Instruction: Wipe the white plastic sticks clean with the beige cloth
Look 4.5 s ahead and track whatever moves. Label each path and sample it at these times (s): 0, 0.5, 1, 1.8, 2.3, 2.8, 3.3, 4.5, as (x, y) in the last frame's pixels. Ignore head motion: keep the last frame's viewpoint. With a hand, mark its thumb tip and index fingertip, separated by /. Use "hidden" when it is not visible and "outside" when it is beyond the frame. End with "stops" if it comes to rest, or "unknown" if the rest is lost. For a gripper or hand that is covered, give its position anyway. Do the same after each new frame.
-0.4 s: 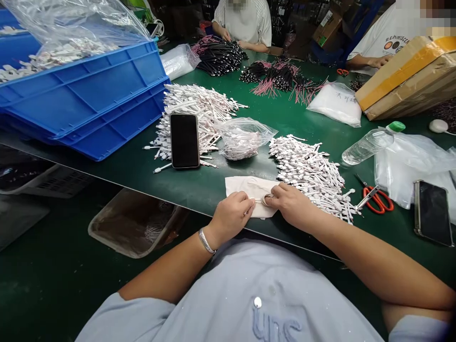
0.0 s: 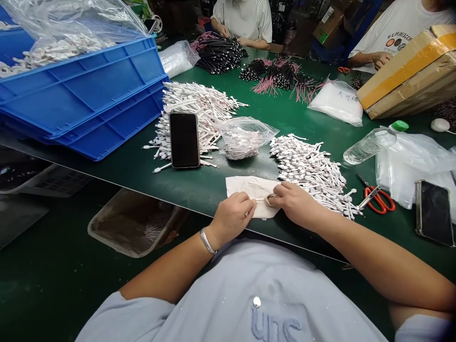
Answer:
crumpled beige wiping cloth: (271, 199) (261, 201) (269, 199) (266, 200) (262, 199) (269, 200) (261, 201) (347, 204)
right hand: (276, 201)/(265, 203) (274, 202)/(264, 204) (275, 201)/(265, 204) (274, 203)/(264, 204) (272, 202)/(263, 204) (274, 203)/(264, 204) (273, 203)/(264, 204) (340, 206)/(335, 205)

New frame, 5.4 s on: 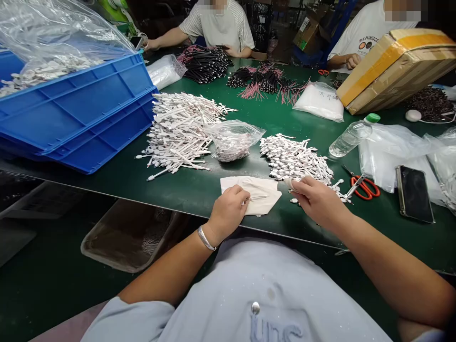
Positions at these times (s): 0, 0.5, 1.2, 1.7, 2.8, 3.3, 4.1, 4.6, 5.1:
crumpled beige wiping cloth: (292, 184) (285, 197) (341, 214) (393, 229) stops
bunch of white plastic sticks: (244, 200) (248, 207) (248, 203) (244, 206) (260, 210) (248, 218) (258, 198) (248, 202) (253, 206)
white plastic stick: hidden hidden hidden hidden (280, 219) (276, 175) hidden hidden hidden
left hand: (246, 200)/(249, 202) (252, 203)/(256, 201) (253, 186)/(254, 191) (257, 190)/(253, 191) (277, 200)/(273, 205) (259, 199)/(260, 200) (279, 202)/(275, 193) (268, 200)/(262, 205) (260, 183)/(255, 189)
right hand: (294, 191)/(287, 191) (274, 199)/(272, 190) (346, 206)/(348, 209) (314, 201)/(317, 203) (294, 227)/(285, 225) (279, 177)/(277, 174) (279, 198)/(270, 179) (286, 205)/(282, 207) (262, 206)/(264, 214)

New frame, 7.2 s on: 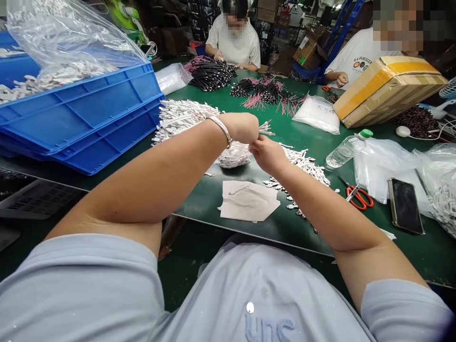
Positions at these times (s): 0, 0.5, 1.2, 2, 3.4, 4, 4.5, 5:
white plastic stick: hidden hidden hidden hidden hidden (297, 185) (289, 169) (287, 176)
left hand: (251, 138)/(247, 140) (244, 144)/(240, 140) (236, 195)/(233, 199) (230, 133)/(229, 134) (284, 149)/(285, 149) (294, 186)/(291, 187) (286, 174)/(283, 170) (282, 165)/(279, 171)
right hand: (254, 149)/(251, 149) (254, 146)/(250, 149) (263, 223)/(257, 216) (261, 232)/(256, 220) (323, 236)/(319, 228) (306, 191)/(301, 183) (299, 171)/(292, 172) (296, 174)/(292, 188)

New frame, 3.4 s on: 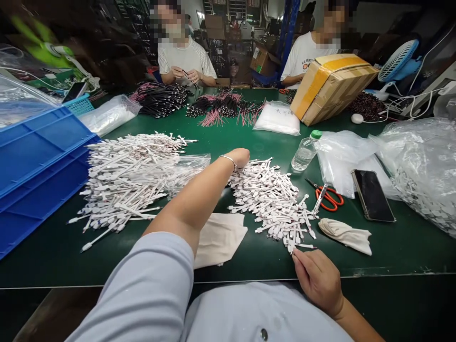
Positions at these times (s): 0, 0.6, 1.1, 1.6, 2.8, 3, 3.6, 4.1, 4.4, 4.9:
white plastic stick: hidden (252, 210) (244, 196) (243, 204) (232, 207) (234, 209) (227, 214) (247, 206) (248, 201) (249, 202)
left hand: (246, 165)/(248, 164) (246, 217)/(245, 218) (236, 205)/(236, 198) (232, 195)/(233, 199) (231, 199)/(231, 201) (234, 201)/(232, 202) (235, 204)/(231, 205) (246, 210)/(246, 204) (242, 201)/(242, 200) (238, 202)/(244, 197)
right hand: (297, 261)/(291, 251) (258, 221)/(256, 210) (248, 198)/(247, 197) (248, 202)/(252, 215) (322, 280)/(328, 285) (316, 268)/(320, 273) (268, 202)/(268, 202) (250, 206)/(249, 208) (252, 205)/(251, 204) (253, 204)/(250, 204)

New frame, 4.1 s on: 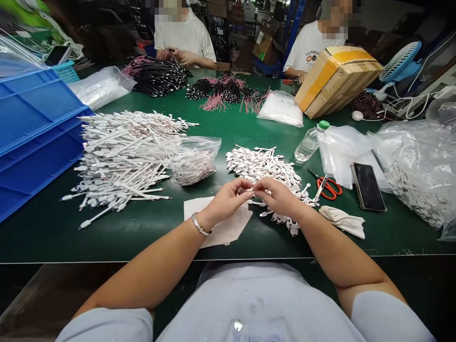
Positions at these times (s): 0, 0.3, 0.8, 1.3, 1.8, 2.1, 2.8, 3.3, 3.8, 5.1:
crumpled beige wiping cloth: (343, 220) (343, 220) (343, 220) (343, 220) (332, 216) (346, 215) (274, 248) (284, 236) (337, 123) (271, 150)
white plastic stick: (253, 191) (255, 186) (255, 186) (253, 178) (219, 221) (218, 225) stops
left hand: (255, 193)/(254, 187) (252, 184)/(250, 183) (248, 185)/(252, 181) (243, 180)/(242, 177) (214, 229)/(212, 225) (210, 229)/(208, 219) (272, 234)/(260, 247) (279, 225)/(273, 236) (155, 225)/(155, 228) (199, 234)/(206, 228)
right hand: (257, 190)/(256, 192) (262, 188)/(259, 188) (263, 187)/(258, 188) (267, 180)/(265, 176) (332, 208)/(334, 213) (343, 208)/(343, 210) (282, 244)/(282, 245) (300, 220)/(297, 219) (325, 127)/(331, 123) (279, 159)/(273, 164)

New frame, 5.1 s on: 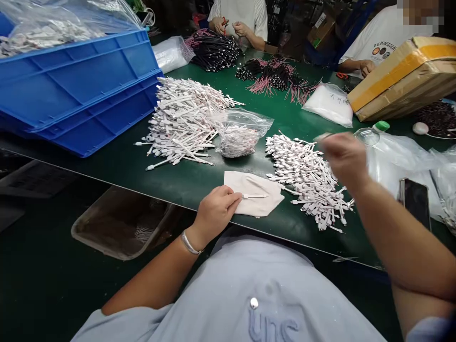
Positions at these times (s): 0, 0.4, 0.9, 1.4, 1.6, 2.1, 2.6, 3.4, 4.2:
crumpled beige wiping cloth: (322, 140) (257, 196) (259, 195) (272, 186) (277, 187) (271, 198) (262, 201) (273, 195) (399, 230)
white plastic stick: (252, 197) (248, 197) (249, 195) (256, 196) (257, 196) (255, 201) (251, 200) (256, 202) (270, 192)
left hand: (239, 199)/(243, 197) (244, 198)/(244, 201) (244, 197)/(243, 202) (246, 198)/(246, 198) (246, 197)/(246, 198) (244, 202)/(246, 202) (245, 200)/(247, 202) (245, 200)/(247, 200) (267, 189)/(261, 190)
right hand: (329, 151)/(321, 155) (265, 199)/(255, 200) (266, 197)/(256, 200) (282, 191)/(269, 192) (285, 190)/(273, 191) (280, 200)/(268, 202) (273, 205)/(259, 206) (281, 198)/(271, 200) (295, 193)/(298, 194)

